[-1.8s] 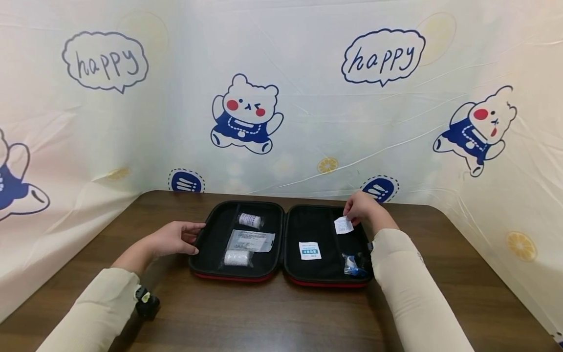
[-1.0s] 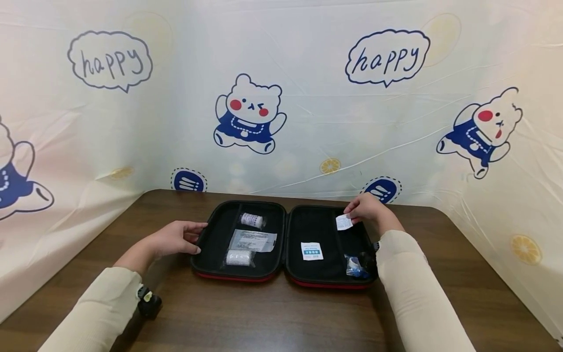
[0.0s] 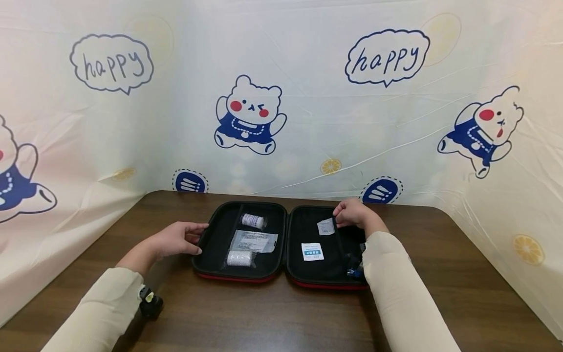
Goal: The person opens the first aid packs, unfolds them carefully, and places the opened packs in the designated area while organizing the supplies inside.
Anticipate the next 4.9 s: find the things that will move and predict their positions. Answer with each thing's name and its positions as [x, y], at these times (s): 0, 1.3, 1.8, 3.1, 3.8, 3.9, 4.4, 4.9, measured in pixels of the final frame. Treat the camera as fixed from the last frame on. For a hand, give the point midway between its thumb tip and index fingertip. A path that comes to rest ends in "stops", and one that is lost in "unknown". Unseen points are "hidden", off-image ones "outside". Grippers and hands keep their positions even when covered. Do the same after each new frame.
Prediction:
tape roll in blue wrapper: [355, 271] [355, 271] [355, 271] [357, 261] [356, 243] [353, 243] [343, 248] [336, 245]
right hand: [328, 219] [336, 231] [341, 250] [347, 260] [350, 239] [348, 238] [338, 244] [335, 240]

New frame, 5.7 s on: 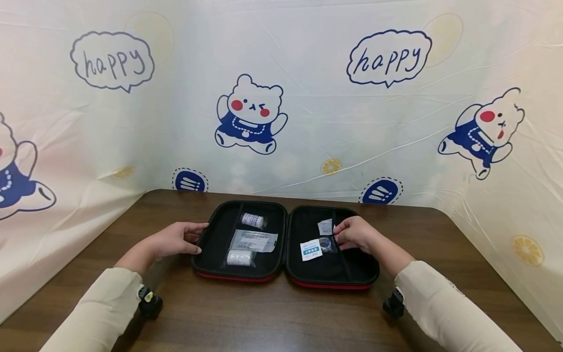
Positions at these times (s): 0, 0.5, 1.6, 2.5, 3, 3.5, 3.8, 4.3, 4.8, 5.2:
white and teal wipe packet: [311, 249] [311, 249] [311, 250] [313, 244] [324, 242] [336, 245] [350, 245] [360, 254] [344, 261] [337, 264]
right hand: [327, 239] [332, 237] [308, 237] [312, 240] [317, 234] [330, 238] [345, 238] [354, 250] [339, 255] [335, 256]

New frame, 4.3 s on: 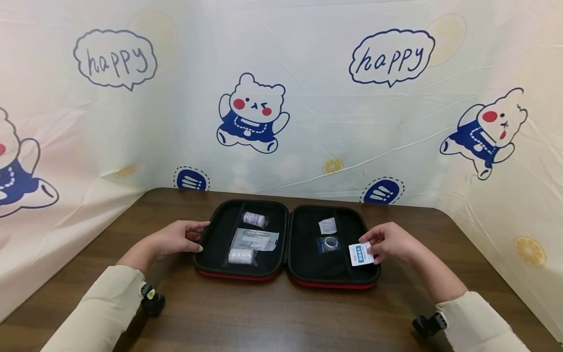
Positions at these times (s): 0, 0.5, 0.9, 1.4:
white and teal wipe packet: [362, 253] [345, 260] [338, 263] [331, 263]
right hand: [355, 249] [340, 255] [336, 256] [335, 256]

